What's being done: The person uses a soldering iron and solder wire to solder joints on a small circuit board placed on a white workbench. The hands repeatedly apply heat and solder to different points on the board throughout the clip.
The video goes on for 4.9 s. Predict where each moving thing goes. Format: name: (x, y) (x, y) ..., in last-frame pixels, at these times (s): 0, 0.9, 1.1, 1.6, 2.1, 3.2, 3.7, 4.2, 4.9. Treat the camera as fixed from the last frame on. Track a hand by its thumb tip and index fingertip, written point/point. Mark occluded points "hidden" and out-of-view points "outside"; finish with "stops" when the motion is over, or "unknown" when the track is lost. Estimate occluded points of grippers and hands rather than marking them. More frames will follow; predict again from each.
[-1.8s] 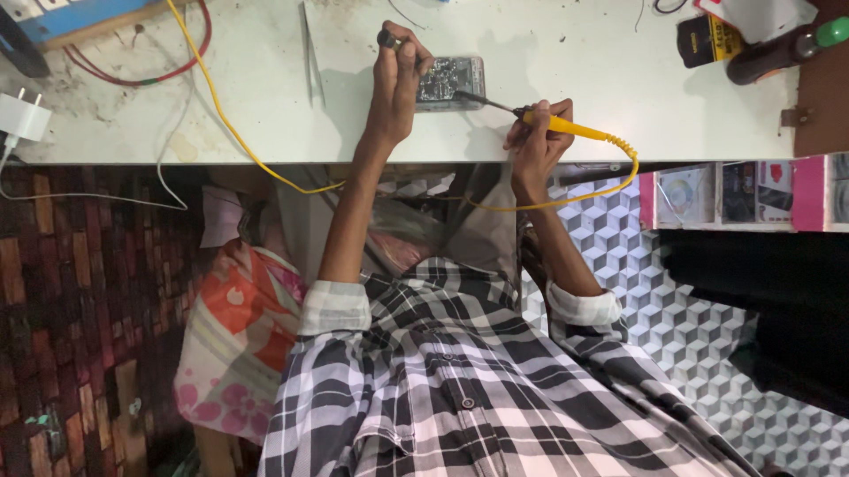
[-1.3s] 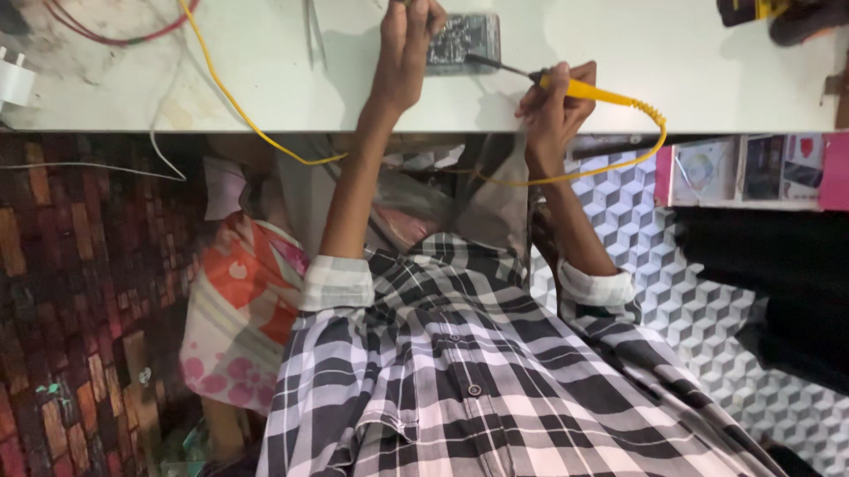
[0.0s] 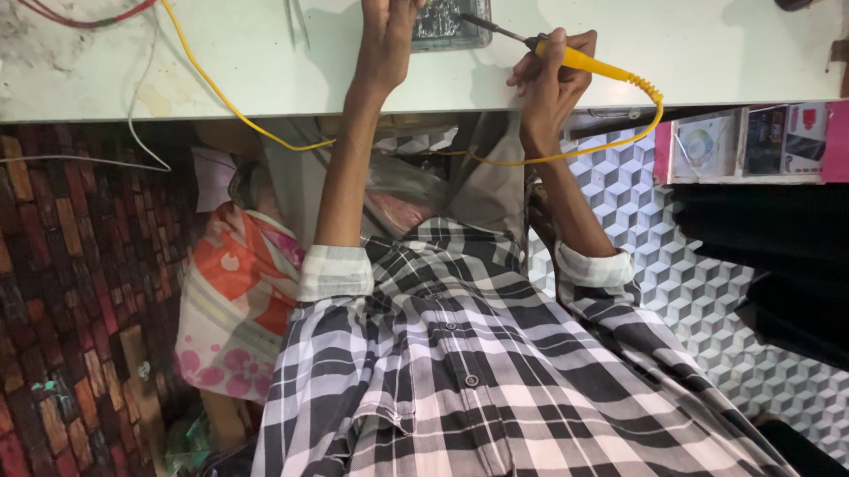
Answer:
yellow soldering iron: (568, 56) (569, 58) (572, 59) (567, 60) (560, 53) (559, 39) (594, 49) (582, 44) (575, 39)
left hand: outside/(411, 7) outside outside outside outside outside outside outside outside/(415, 2)
right hand: (562, 32)/(554, 49) (558, 31)/(554, 51) (559, 33)/(554, 53) (557, 33)/(551, 54) (546, 44)/(559, 33) (549, 38)/(564, 16) (578, 34)/(581, 41) (589, 20)/(564, 42) (577, 17)/(557, 33)

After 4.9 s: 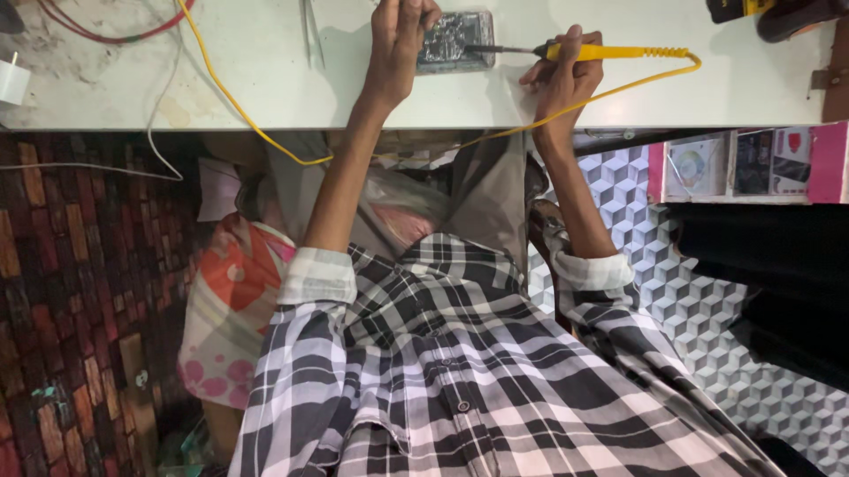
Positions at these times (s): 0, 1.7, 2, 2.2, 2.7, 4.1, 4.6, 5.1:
yellow soldering iron: (578, 52) (536, 41) (543, 32) (569, 50) (577, 47) (577, 61) (561, 62) (564, 76)
right hand: (580, 30)/(560, 46) (507, 31)/(520, 42) (524, 28)/(529, 34) (571, 24)/(553, 42) (582, 28)/(560, 47) (562, 45)/(571, 32) (552, 51)/(568, 48) (557, 53)/(563, 61)

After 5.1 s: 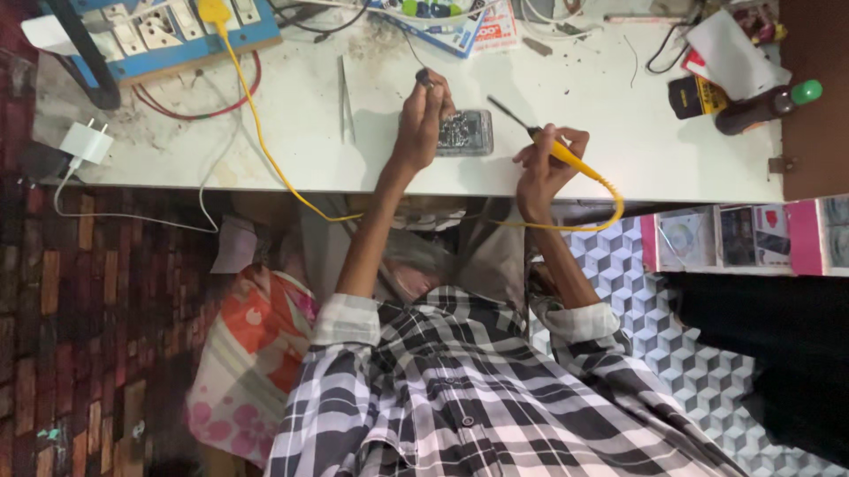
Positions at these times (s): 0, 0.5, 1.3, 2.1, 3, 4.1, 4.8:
yellow soldering iron: (557, 150) (565, 125) (600, 162) (568, 123) (553, 123) stops
left hand: (438, 86)/(448, 96) (436, 96)/(443, 103) (429, 83)/(437, 90) (427, 81)/(431, 86) (430, 88)/(435, 92) (428, 89)/(435, 92) (428, 90)/(431, 98)
right hand: (551, 132)/(556, 138) (543, 131)/(574, 104) (595, 144)/(618, 132) (566, 117)/(550, 119) (540, 116)/(538, 121) stops

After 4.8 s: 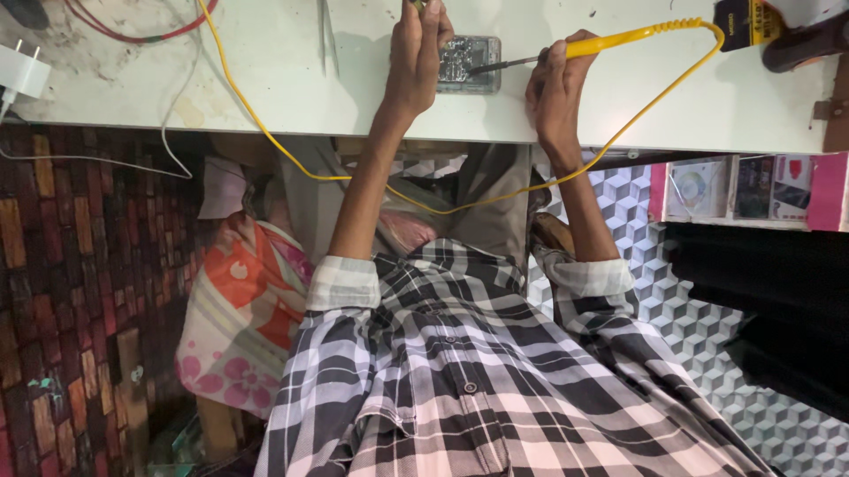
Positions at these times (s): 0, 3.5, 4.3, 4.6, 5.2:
yellow soldering iron: (578, 48) (583, 61) stops
right hand: (564, 45)/(563, 41) (574, 51)/(550, 67) stops

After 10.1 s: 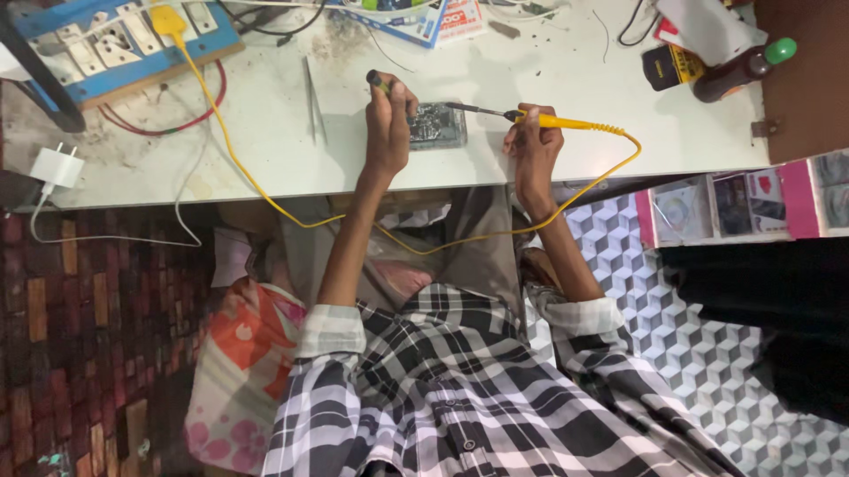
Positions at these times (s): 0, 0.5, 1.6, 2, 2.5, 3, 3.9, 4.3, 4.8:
yellow soldering iron: (544, 121) (538, 126) (538, 125) (538, 123) (531, 128) (533, 124) (541, 125) (536, 130) (530, 133)
right hand: (535, 109)/(519, 111) (532, 116)/(522, 125) (535, 109)/(521, 122) (528, 111)/(518, 117) (518, 112)/(514, 126) (518, 112)/(513, 125) (523, 113)/(517, 132) (527, 114)/(518, 131) (517, 117)/(515, 133)

